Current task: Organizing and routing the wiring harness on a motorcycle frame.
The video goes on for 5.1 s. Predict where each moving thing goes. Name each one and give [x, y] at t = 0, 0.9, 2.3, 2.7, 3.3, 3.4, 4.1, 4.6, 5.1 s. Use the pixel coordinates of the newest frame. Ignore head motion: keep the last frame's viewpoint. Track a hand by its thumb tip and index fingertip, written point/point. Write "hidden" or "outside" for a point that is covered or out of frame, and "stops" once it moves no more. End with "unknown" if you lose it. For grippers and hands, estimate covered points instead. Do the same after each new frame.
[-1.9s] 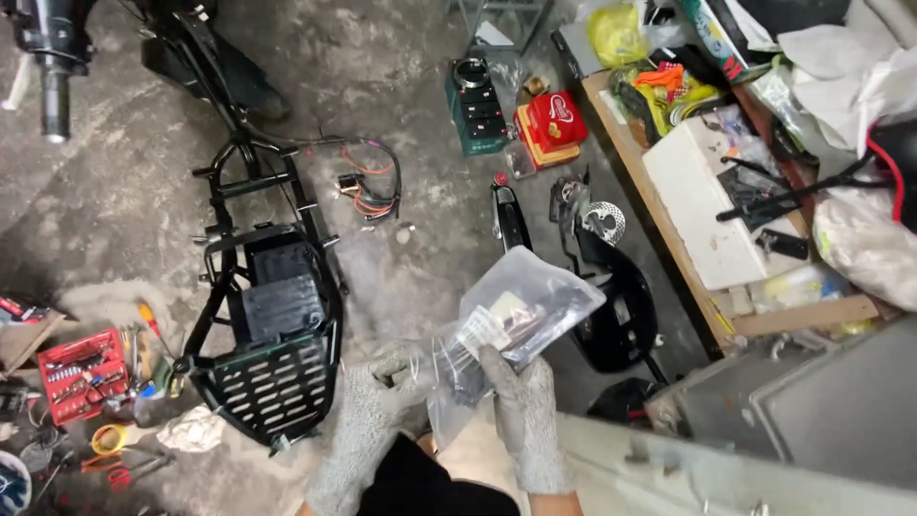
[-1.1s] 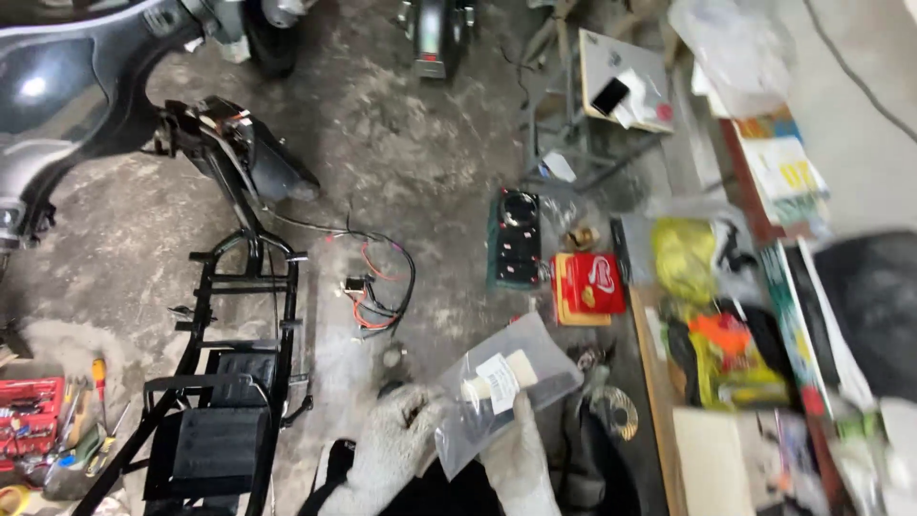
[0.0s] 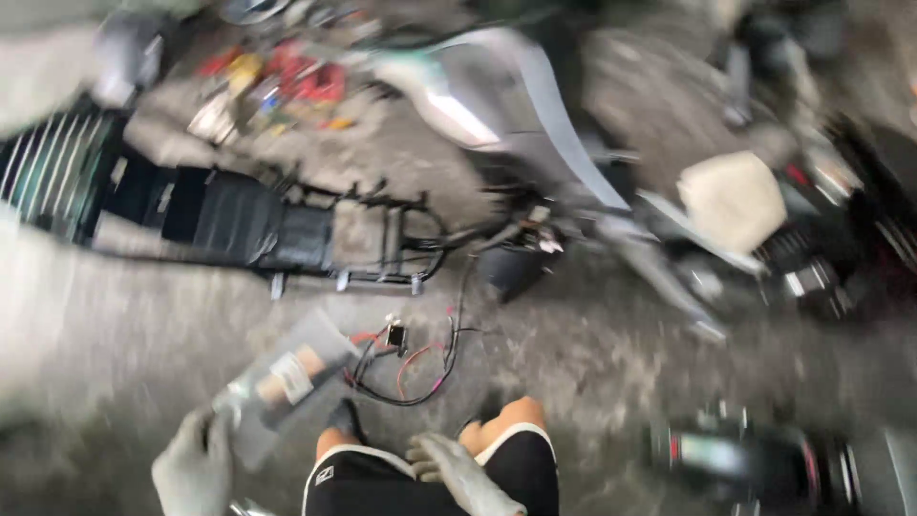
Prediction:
clear plastic bag of zip ties: [284, 384] [255, 355] hidden hidden hidden hidden hidden hidden hidden
wiring harness: [464, 280] [464, 280] [490, 291] [510, 285] [507, 245] [501, 244] stops
left hand: [224, 411]/[214, 408] [288, 365]/[285, 365] [496, 332]/[496, 332] [508, 266]/[511, 262] [497, 242]/[492, 235] [493, 244]/[487, 236] [476, 240]/[480, 229] [479, 237]/[476, 233] [485, 235]/[479, 234]

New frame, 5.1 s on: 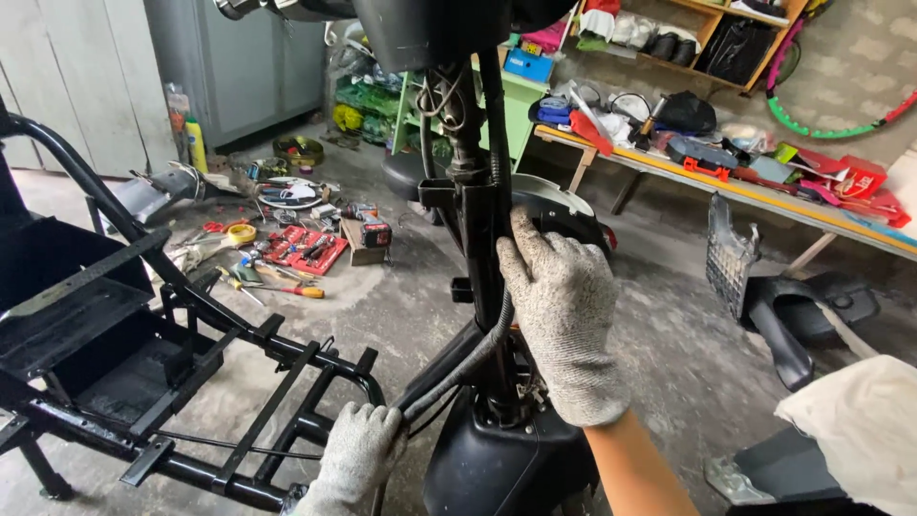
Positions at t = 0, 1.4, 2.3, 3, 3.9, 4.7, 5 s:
wiring harness: [413, 410] [410, 404] [424, 404] [478, 422] [485, 410] [510, 392] [514, 385]
left hand: [404, 430]/[393, 425] [406, 427]/[398, 415] [411, 423]/[405, 410] [399, 403]/[402, 392] [500, 338]/[477, 354] [521, 282]/[518, 306] [530, 271]/[528, 287]
right hand: [501, 245]/[517, 212] [506, 276]/[520, 264] [517, 306]/[534, 273] [519, 302]/[534, 272] [519, 306]/[537, 279] [537, 295]/[536, 257] [531, 297]/[552, 237]

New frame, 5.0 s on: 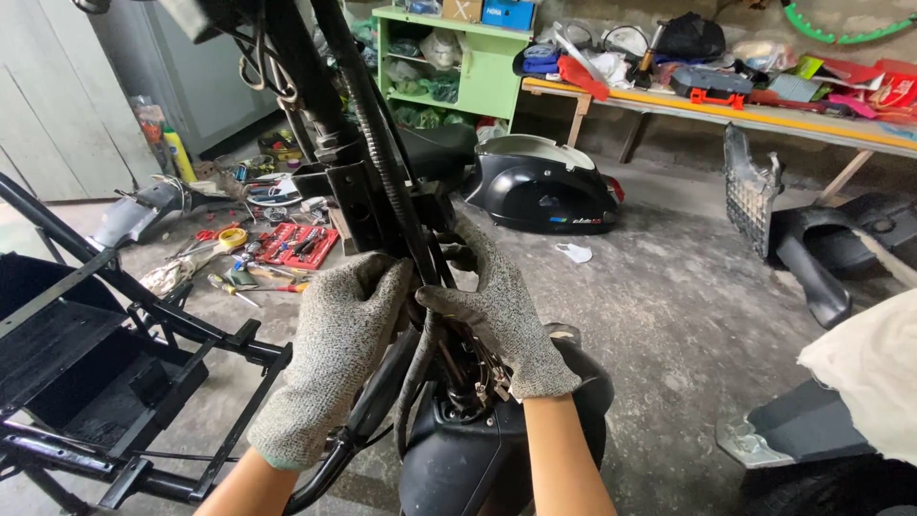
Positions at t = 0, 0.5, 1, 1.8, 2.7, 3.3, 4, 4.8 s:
left hand: [404, 269]/[413, 286] [414, 261]/[413, 269] [418, 300]/[416, 265] [424, 270]/[429, 256] [438, 267]/[437, 260] [439, 246]/[434, 262] [446, 237]/[454, 219] [437, 271]/[449, 241]
right hand: [412, 299]/[448, 218] [423, 298]/[446, 217] [428, 291]/[444, 233] [423, 288]/[444, 230] [431, 291]/[449, 231] stops

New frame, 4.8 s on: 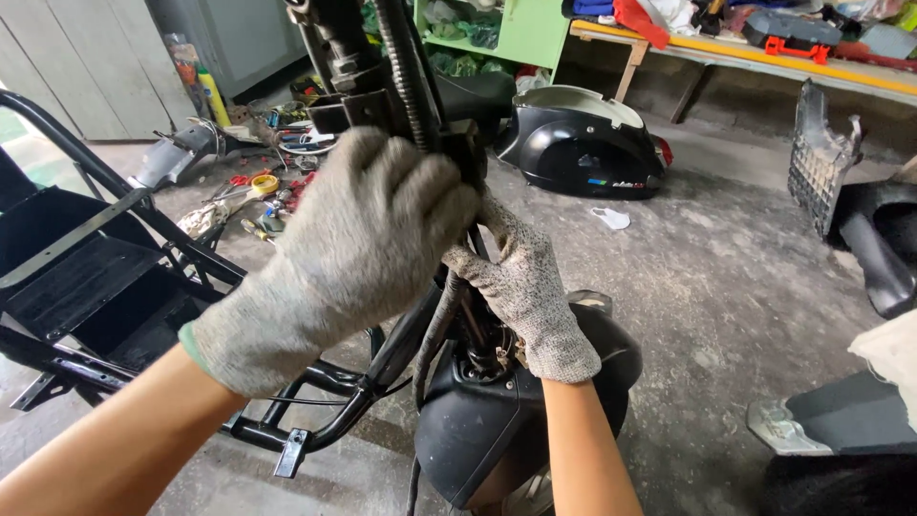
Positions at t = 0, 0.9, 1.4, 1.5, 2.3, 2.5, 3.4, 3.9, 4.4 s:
black zip tie: hidden [450, 251] hidden hidden hidden [443, 233] [428, 225] [420, 221] [442, 238]
left hand: [444, 230]/[460, 195] [447, 267]/[441, 263] [434, 245]/[437, 237] [433, 250]/[436, 240] [424, 256]/[425, 245] [428, 246]/[432, 242] [453, 214]/[461, 225] [398, 239]/[401, 241] [431, 247]/[433, 238]

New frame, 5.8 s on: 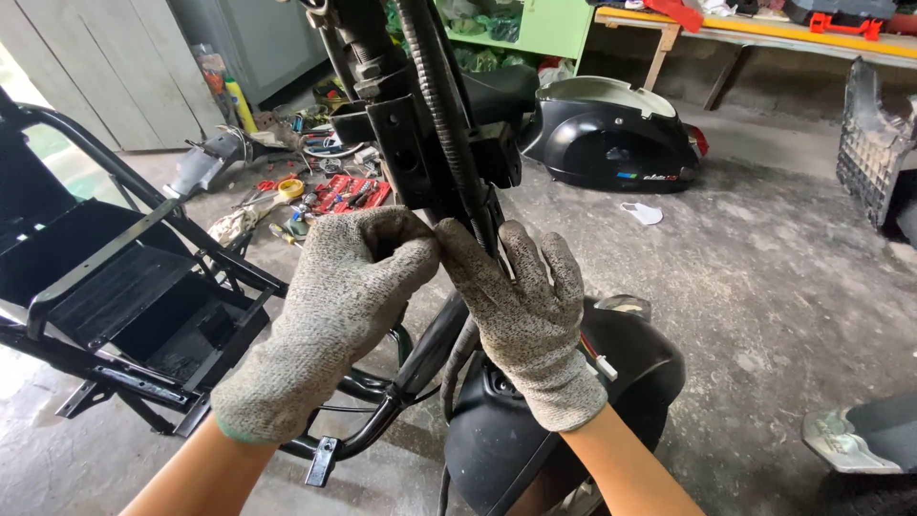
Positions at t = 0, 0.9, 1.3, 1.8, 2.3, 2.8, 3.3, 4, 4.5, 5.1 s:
wiring harness: [449, 384] [447, 389] [446, 389] [446, 392] [447, 400] [447, 398] [440, 404] [432, 399] [420, 400] [419, 411]
black zip tie: [433, 226] hidden hidden [482, 258] hidden hidden hidden hidden hidden hidden
left hand: [430, 247]/[435, 269] [425, 218]/[417, 262] [449, 252]/[453, 275] [459, 256]/[463, 268] [452, 245]/[455, 249] [427, 223]/[435, 227] [407, 259]/[408, 237] [432, 245]/[446, 259] [403, 214]/[425, 219] [394, 247]/[409, 259]
right hand: [466, 272]/[443, 237] [481, 269]/[452, 228] [477, 268]/[454, 225] [473, 269]/[466, 229] [473, 260]/[527, 212] [467, 246]/[499, 200] [459, 248]/[492, 202] [461, 242]/[488, 198] [448, 235]/[476, 191] [440, 222]/[473, 181]

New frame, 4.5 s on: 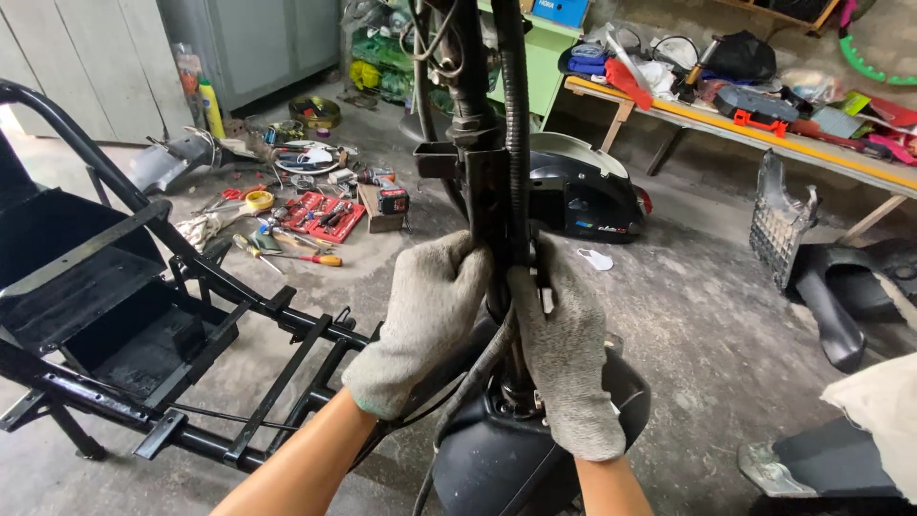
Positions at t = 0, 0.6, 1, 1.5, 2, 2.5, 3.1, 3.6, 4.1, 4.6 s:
wiring harness: [447, 416] [448, 426] [416, 420] [416, 420] [416, 420] [416, 420] [349, 444] [312, 460] [335, 459] [354, 455]
left hand: [485, 248]/[495, 253] [486, 275]/[489, 286] [305, 413]/[310, 416] outside outside/[346, 509] [405, 497]/[407, 485] [358, 480]/[360, 490] outside outside outside
right hand: [516, 268]/[536, 234] [517, 257]/[537, 226] [543, 304]/[530, 288] [295, 429]/[288, 421] outside outside outside [341, 478]/[349, 478] outside outside

